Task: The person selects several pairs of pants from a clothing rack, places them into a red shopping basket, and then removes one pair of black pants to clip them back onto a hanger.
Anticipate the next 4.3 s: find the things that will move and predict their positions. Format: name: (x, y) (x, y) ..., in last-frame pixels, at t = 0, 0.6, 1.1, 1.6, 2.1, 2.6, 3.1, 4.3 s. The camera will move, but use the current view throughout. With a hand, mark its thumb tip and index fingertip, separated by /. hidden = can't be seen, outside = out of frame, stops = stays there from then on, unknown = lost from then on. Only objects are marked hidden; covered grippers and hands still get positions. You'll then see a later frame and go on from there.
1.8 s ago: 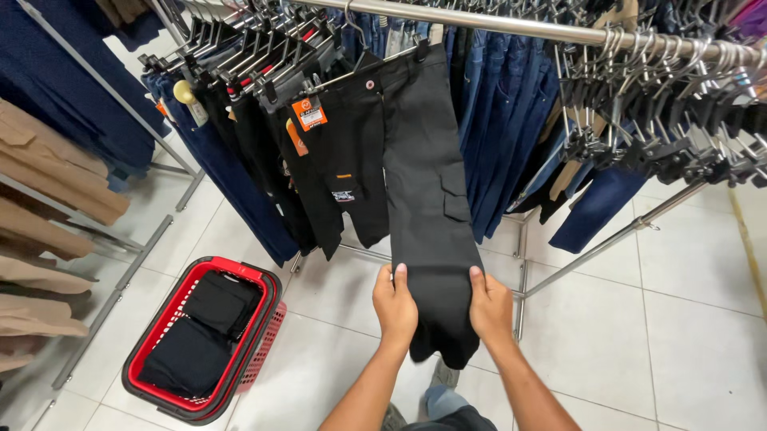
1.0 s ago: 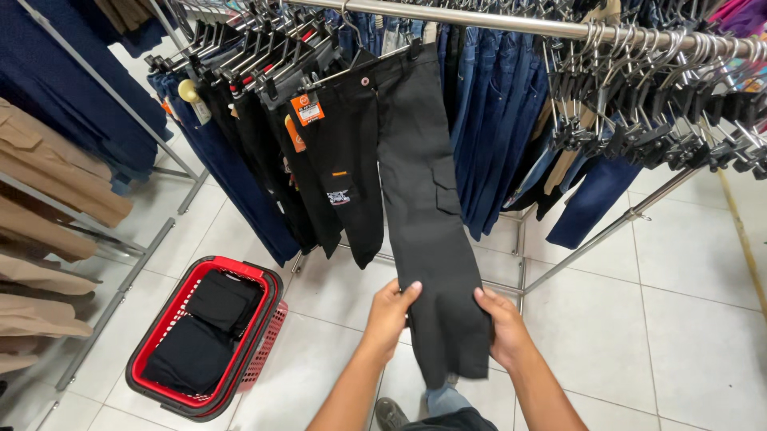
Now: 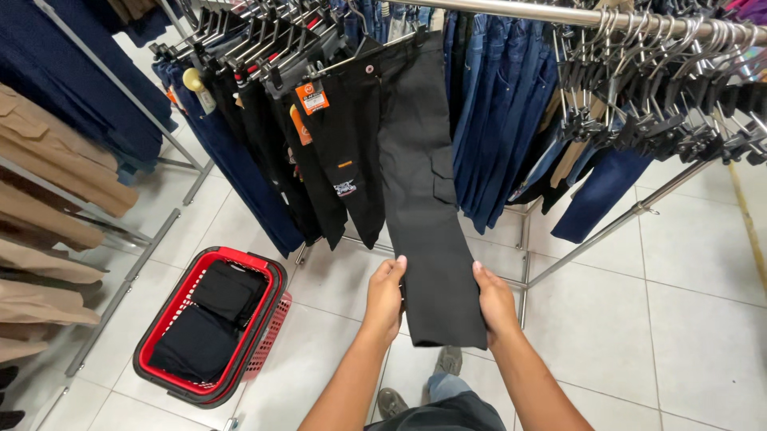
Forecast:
black cargo pants with orange tag on hanger: (398, 160) (404, 156) (400, 159) (402, 160) (402, 161) (393, 156) (383, 146) (345, 113)
left hand: (403, 267)/(409, 275) (437, 328)/(419, 279) (415, 328)/(424, 309) (412, 343)/(410, 347) (428, 312)/(436, 326) (401, 287)/(411, 299) (410, 290)/(405, 294) (295, 92)/(279, 89)
right hand: (475, 268)/(462, 277) (484, 270)/(471, 272) (479, 274)/(467, 281) (473, 294)/(462, 297) (473, 308)/(473, 327) (464, 278)/(459, 293) (439, 258)/(455, 246) (376, 22)/outside

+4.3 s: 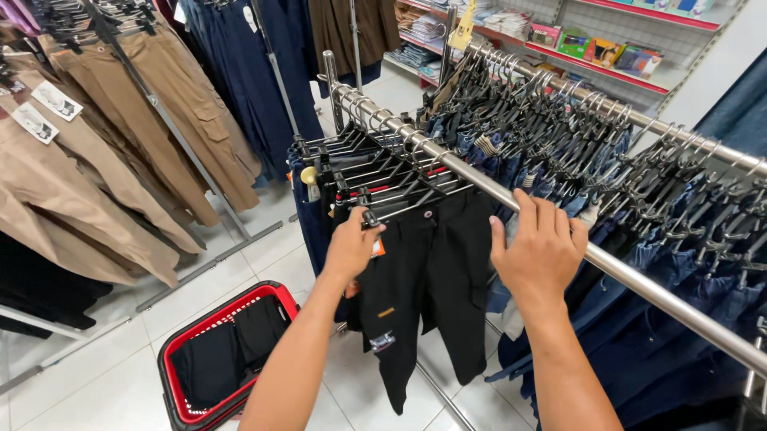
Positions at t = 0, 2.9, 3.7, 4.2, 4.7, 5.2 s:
black cargo pants with orange tag on hanger: (425, 275) hidden hidden hidden hidden (275, 323)
black jogger pants with white stripes: (261, 329) (261, 329) (257, 339) (181, 346) (111, 348) (146, 368)
left hand: (386, 234)/(375, 223) (232, 361)/(236, 364) (265, 390)/(273, 394) (128, 362)/(184, 343) (73, 386)/(85, 346) (125, 395)/(120, 381)
right hand: (495, 223)/(520, 200) (258, 342)/(255, 335) (266, 347)/(264, 334) (230, 359)/(189, 352) (132, 373)/(163, 340) (224, 373)/(226, 373)

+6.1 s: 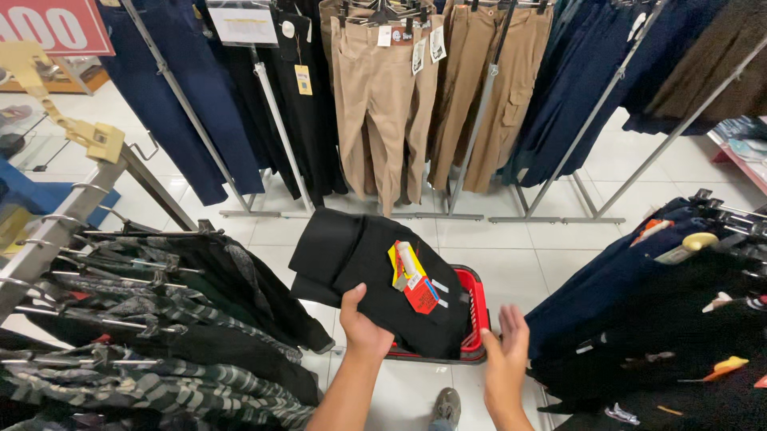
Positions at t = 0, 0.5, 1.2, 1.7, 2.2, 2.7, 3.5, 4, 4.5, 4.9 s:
black jogger pants with white stripes: (383, 281) (418, 296) (439, 305) (454, 320) (472, 326) (431, 349) (431, 339) (419, 349) (411, 356) (428, 359)
left hand: (365, 293)/(375, 270) (417, 312)/(427, 291) (317, 275)/(324, 266) (301, 308)/(298, 306) (349, 330)/(344, 320) (424, 356)/(432, 340) (423, 328)/(413, 304) (388, 327)/(395, 309) (373, 342)/(377, 323) (376, 343)/(373, 332)
right hand: (489, 338)/(514, 315) (420, 341)/(465, 287) (616, 319)/(579, 293) (635, 319)/(601, 297) (512, 325)/(500, 311) (457, 346)/(441, 336) (453, 349)/(445, 309) (495, 326)/(491, 318) (497, 331)/(502, 329) (495, 341)/(495, 333)

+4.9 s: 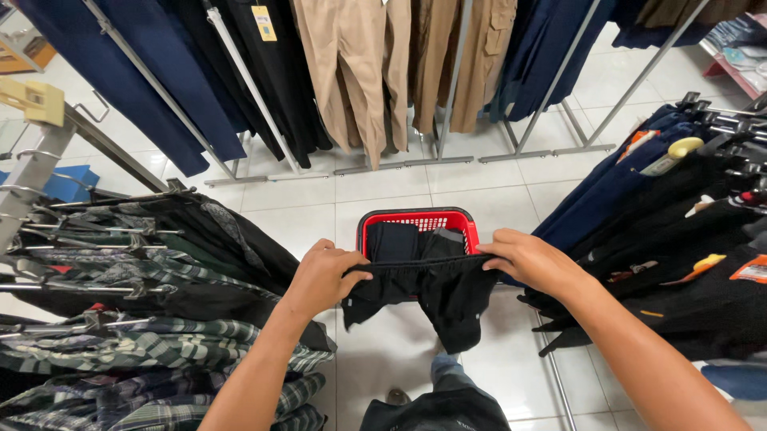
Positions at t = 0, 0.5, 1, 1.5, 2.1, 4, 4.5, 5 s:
black jogger pants with white stripes: (422, 291) (420, 292) (427, 298) (417, 251) (415, 226) hidden hidden hidden
left hand: (370, 283)/(366, 273) (377, 311)/(376, 304) (386, 321)/(383, 314) (387, 260)/(386, 253) (390, 201)/(388, 192) unknown
right hand: (486, 267)/(486, 261) (484, 300)/(477, 292) (477, 302)/(468, 295) (453, 251)/(454, 250) (432, 194)/(433, 192) outside outside outside

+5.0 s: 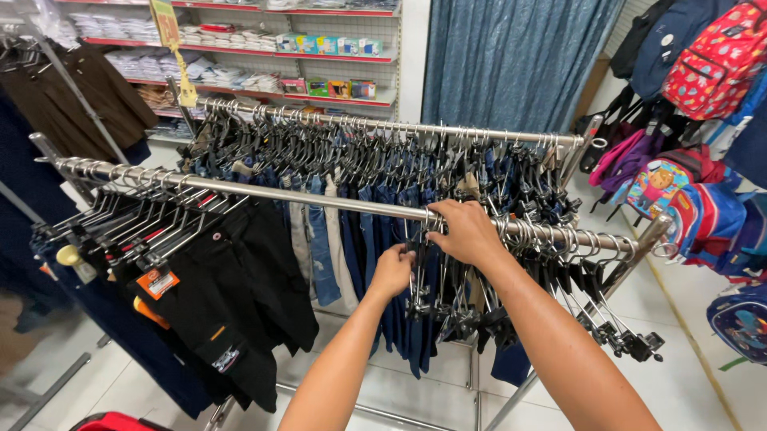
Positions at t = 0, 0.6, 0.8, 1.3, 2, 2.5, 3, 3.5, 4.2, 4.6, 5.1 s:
metal hanger with black clips: (416, 257) (385, 257) (376, 244) (322, 292) outside outside outside outside outside outside outside
left hand: (418, 256)/(415, 253) (393, 254)/(393, 250) (385, 244)/(389, 248) (332, 300)/(332, 306) outside outside outside outside outside outside outside
right hand: (432, 242)/(432, 214) (427, 238)/(425, 209) (427, 238)/(425, 208) (427, 244)/(423, 207) (285, 416)/(272, 387) outside outside outside/(265, 418) outside outside outside

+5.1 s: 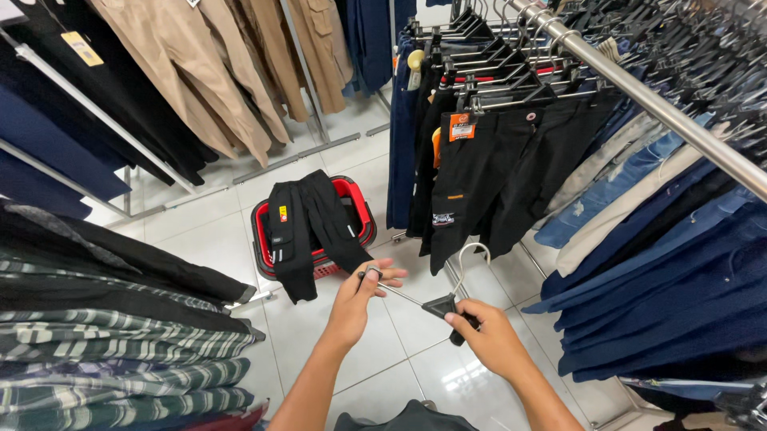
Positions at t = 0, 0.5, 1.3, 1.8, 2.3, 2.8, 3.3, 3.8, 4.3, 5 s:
black jogger pants with white stripes: (310, 226) (310, 226) (310, 226) (310, 226) (310, 226) (310, 226) (316, 231) (307, 220) (303, 211) (306, 226)
metal hanger with black clips: (442, 306) (444, 312) (356, 297) (320, 274) (314, 238) (325, 192) (324, 178) (336, 172) (346, 180) (379, 196)
left hand: (376, 274)/(394, 272) (378, 289)/(400, 283) (337, 303)/(353, 291) (309, 349)/(312, 353) (272, 310)/(279, 313) (278, 241)/(280, 245) (281, 191)/(266, 195) (267, 182)/(267, 185) (242, 189)/(244, 184) (295, 204)/(302, 193)
right hand: (450, 321)/(462, 337) (451, 325)/(469, 340) (356, 317)/(353, 291) (311, 286)/(309, 277) (304, 251)/(305, 240) (322, 198)/(328, 196) (318, 183)/(329, 184) (327, 180)/(332, 176) (335, 192)/(336, 184) (370, 197)/(368, 189)

